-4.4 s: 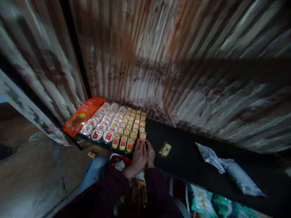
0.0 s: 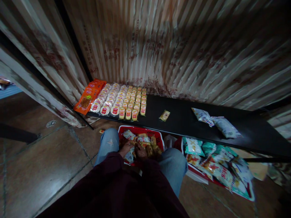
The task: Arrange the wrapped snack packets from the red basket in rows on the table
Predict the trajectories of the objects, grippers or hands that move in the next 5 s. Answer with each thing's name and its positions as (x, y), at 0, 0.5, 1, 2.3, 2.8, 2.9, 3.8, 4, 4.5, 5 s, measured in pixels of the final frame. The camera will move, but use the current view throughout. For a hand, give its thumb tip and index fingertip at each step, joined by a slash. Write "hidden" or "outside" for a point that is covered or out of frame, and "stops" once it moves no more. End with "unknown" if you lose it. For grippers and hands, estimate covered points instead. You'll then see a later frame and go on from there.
yellow snack packet with red label: (133, 143) (135, 144) (135, 146) (141, 143) (141, 142) (141, 142) (139, 143) stops
left hand: (134, 147)/(134, 142) (133, 145)/(133, 142) (133, 144)/(133, 143) (140, 147)/(139, 141) (141, 147)/(141, 141) (141, 148)/(141, 141) (139, 145)/(140, 143) (138, 145)/(138, 143) stops

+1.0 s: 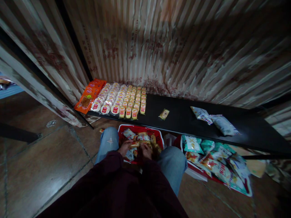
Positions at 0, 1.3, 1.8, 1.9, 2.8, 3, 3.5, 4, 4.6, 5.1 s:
yellow snack packet with red label: (135, 145) (141, 141) (141, 141) (141, 140) (139, 142) (139, 141) (138, 141) (137, 142) stops
left hand: (133, 142)/(133, 141) (141, 145)/(139, 139) (141, 146)/(141, 139) (141, 146)/(141, 139) (139, 143)/(140, 141) (138, 143)/(139, 141) (136, 141)/(138, 141) (136, 143)/(137, 141) (135, 144)/(138, 143) (134, 145)/(136, 144)

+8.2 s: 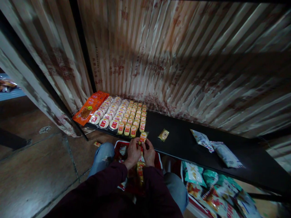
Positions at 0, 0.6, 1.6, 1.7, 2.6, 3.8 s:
yellow snack packet with red label: (143, 137) (143, 131) stops
left hand: (138, 146)/(140, 140) (140, 142)/(142, 134) (138, 146)/(143, 135) (137, 146)/(143, 136) (139, 137)/(139, 127) (141, 132)/(141, 123)
right hand: (143, 142)/(144, 139) (144, 135)/(144, 132) (144, 134)/(145, 131) (145, 132)/(146, 129) (147, 123)/(148, 122) (151, 116)/(148, 115)

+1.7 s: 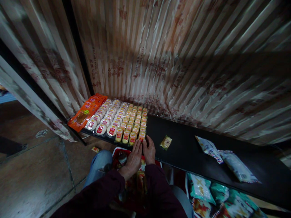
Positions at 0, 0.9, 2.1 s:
left hand: (137, 156)/(143, 143) (138, 145)/(138, 134) (140, 140)/(141, 130)
right hand: (145, 140)/(146, 136) (147, 130)/(149, 127) (151, 121)/(149, 120)

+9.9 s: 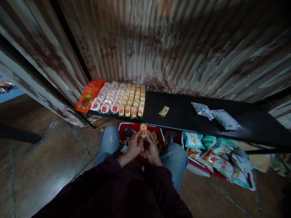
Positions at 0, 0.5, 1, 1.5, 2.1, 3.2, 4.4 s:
left hand: (140, 141)/(142, 132) (141, 141)/(143, 132) (142, 138)/(143, 132) (145, 137)/(145, 135) (142, 136)/(143, 134) (141, 138)/(141, 136) (142, 140)/(145, 135)

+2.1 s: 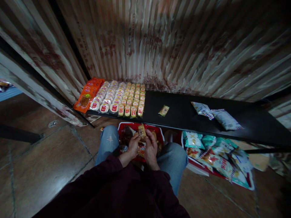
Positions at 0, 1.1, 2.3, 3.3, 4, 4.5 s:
yellow snack packet with red label: (142, 131) (142, 132) (145, 132) (145, 129) (151, 112) (152, 103)
left hand: (142, 136)/(143, 134) (141, 138)/(141, 136) (142, 140)/(144, 135) (145, 139)/(144, 129) (150, 122)/(150, 113) (152, 110)/(152, 105)
right hand: (146, 137)/(146, 131) (144, 137)/(143, 133) (143, 137)/(143, 133) (146, 132)/(146, 128) (152, 117)/(152, 115) unknown

